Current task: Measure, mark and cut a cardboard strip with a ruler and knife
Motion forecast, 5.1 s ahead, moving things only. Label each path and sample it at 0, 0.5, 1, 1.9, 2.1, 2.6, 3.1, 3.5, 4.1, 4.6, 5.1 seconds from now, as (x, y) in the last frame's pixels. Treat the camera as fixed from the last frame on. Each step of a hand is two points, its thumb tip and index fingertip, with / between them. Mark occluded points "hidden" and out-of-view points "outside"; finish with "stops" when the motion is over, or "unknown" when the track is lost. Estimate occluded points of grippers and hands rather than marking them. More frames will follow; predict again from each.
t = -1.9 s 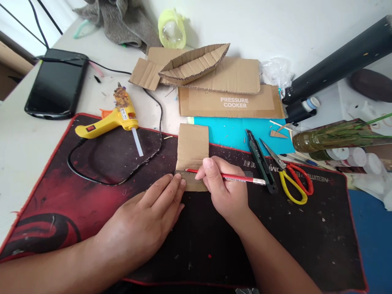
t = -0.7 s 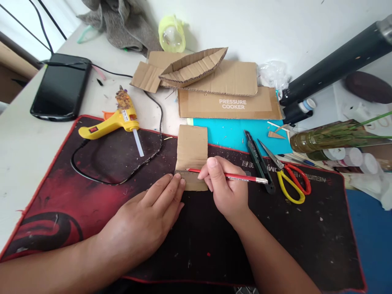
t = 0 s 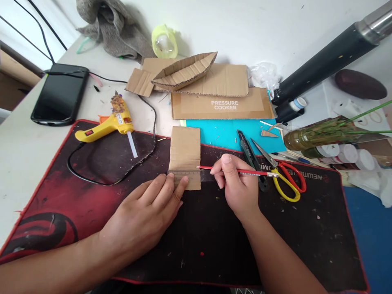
right hand: (223, 153)/(212, 176) (226, 151)/(212, 174) (224, 152)/(211, 173) (229, 153)/(217, 174) (228, 152)/(217, 174) (226, 155)/(215, 178) (222, 155)/(214, 176) (222, 156)/(212, 176) (220, 157)/(210, 178) (215, 159)/(206, 179) (213, 158)/(204, 178)

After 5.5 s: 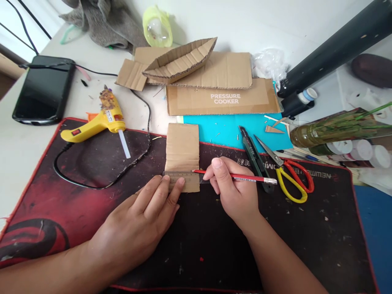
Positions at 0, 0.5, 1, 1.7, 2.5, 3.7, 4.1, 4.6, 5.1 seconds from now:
red pencil: (234, 176) (234, 177) (235, 175) (234, 175) (248, 180) (250, 178) (250, 180) (245, 181) (265, 182)
clear plastic ruler: (202, 178) (202, 178) (203, 179) (202, 178) (206, 178) (204, 201) (203, 200) (203, 203) (208, 192)
left hand: (173, 204)/(182, 181) (172, 204)/(182, 181) (173, 205)/(182, 181) (174, 206)/(183, 181) (169, 205)/(182, 183) (167, 208)/(176, 189) (157, 207)/(175, 194) (151, 215)/(171, 197) (153, 201)/(170, 187)
right hand: (213, 158)/(205, 180) (213, 157)/(204, 181) (214, 158)/(206, 180) (214, 157)/(205, 181) (232, 158)/(216, 179) (234, 162)/(218, 169) (235, 164)/(219, 170) (227, 166)/(215, 173) (247, 162)/(229, 170)

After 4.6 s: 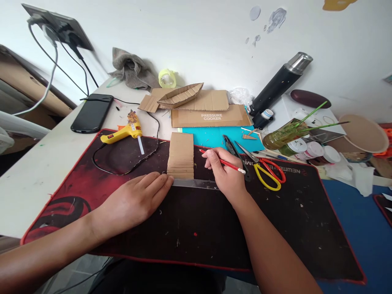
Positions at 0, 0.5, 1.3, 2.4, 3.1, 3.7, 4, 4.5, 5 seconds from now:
red pencil: (222, 161) (233, 159) (222, 161) (225, 153) (224, 153) (226, 153) (218, 155) (206, 149) (206, 151)
clear plastic ruler: (196, 184) (198, 172) (195, 169) (197, 169) (197, 169) (196, 167) (196, 167) (193, 168) (193, 167)
left hand: (157, 188)/(172, 180) (161, 174)/(172, 168) (159, 179)/(174, 170) (165, 188)/(176, 173) (165, 188)/(176, 173) (163, 186)/(176, 173) stops
right hand: (209, 149)/(203, 160) (219, 145)/(212, 155) (207, 151)/(202, 161) (214, 141)/(208, 154) (213, 141)/(208, 154) (215, 140)/(209, 152) (208, 142)/(200, 154) (194, 137)/(188, 156) (195, 139)/(189, 156)

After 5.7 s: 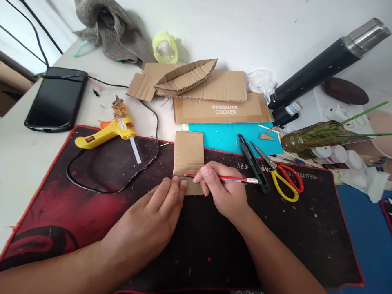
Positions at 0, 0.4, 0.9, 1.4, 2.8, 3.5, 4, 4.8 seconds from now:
red pencil: (221, 178) (219, 178) (222, 184) (235, 182) (235, 180) (257, 177) (248, 183) (227, 185)
clear plastic ruler: (198, 183) (197, 183) (198, 183) (205, 182) (206, 182) (211, 189) (209, 194) (212, 206)
left hand: (168, 209)/(185, 186) (167, 207)/(184, 186) (169, 207)/(184, 186) (170, 206)/(185, 186) (168, 206)/(184, 186) (171, 206)/(181, 198) (171, 216)/(189, 200) (183, 213)/(193, 201)
right hand: (201, 166)/(194, 184) (198, 166)/(191, 184) (200, 170)/(194, 187) (214, 166)/(208, 186) (216, 165)/(209, 185) (247, 156)/(227, 171) (230, 166)/(217, 176) (209, 177)/(201, 174)

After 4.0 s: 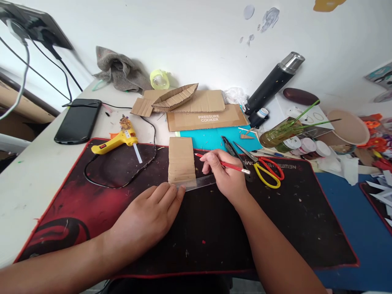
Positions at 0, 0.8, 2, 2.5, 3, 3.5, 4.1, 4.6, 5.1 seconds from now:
red pencil: (223, 163) (209, 169) (209, 169) (220, 167) (213, 166) (212, 157) (210, 139) stops
clear plastic ruler: (199, 183) (201, 192) (189, 207) (184, 211) (194, 205) (202, 208) (203, 210) (208, 221) (209, 224)
small rectangular cardboard piece: (181, 162) (181, 161) (179, 160) (179, 159) (179, 159) (179, 164) (180, 166) (179, 168) (182, 173)
dark green utility knife: (230, 150) (230, 150) (230, 150) (230, 150) (230, 150) (230, 150) (235, 155) (231, 158) (234, 165)
left hand: (167, 201)/(182, 190) (177, 198)/(186, 191) (173, 190)/(182, 180) (177, 195)/(183, 179) (183, 194)/(188, 177) (181, 197)/(191, 186) (177, 197)/(192, 187) (184, 209)/(194, 203) (164, 168)/(192, 159)
right hand: (208, 152)/(202, 164) (195, 164)/(189, 165) (195, 164)/(188, 162) (202, 154)/(199, 172) (202, 156)/(197, 157) (208, 150)/(206, 153) (235, 153)/(238, 153) (230, 166)/(237, 170) (228, 172)/(235, 173)

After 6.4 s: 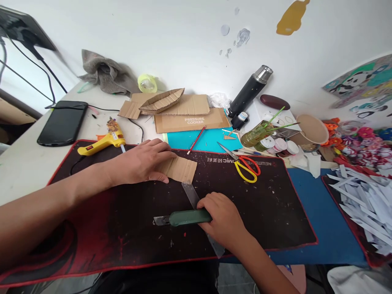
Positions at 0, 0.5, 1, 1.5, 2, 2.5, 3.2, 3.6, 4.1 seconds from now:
clear plastic ruler: (198, 208) (226, 191) (217, 162) stops
dark green utility knife: (186, 217) (214, 177) (221, 163) (200, 163) (190, 162) (185, 162) (179, 161) stops
left hand: (172, 180)/(177, 158) (178, 187)/(171, 160) (172, 186)/(179, 177) (170, 180)/(170, 168) (169, 182)/(171, 167) (169, 181)/(172, 168) (170, 182)/(173, 168) (170, 180)/(172, 168) (170, 179)/(171, 165)
right hand: (200, 212)/(199, 213) (221, 180)/(219, 182) (217, 171)/(216, 171) (204, 171)/(203, 184) (196, 172)/(192, 162) (196, 173)/(188, 161) (192, 171)/(183, 160) stops

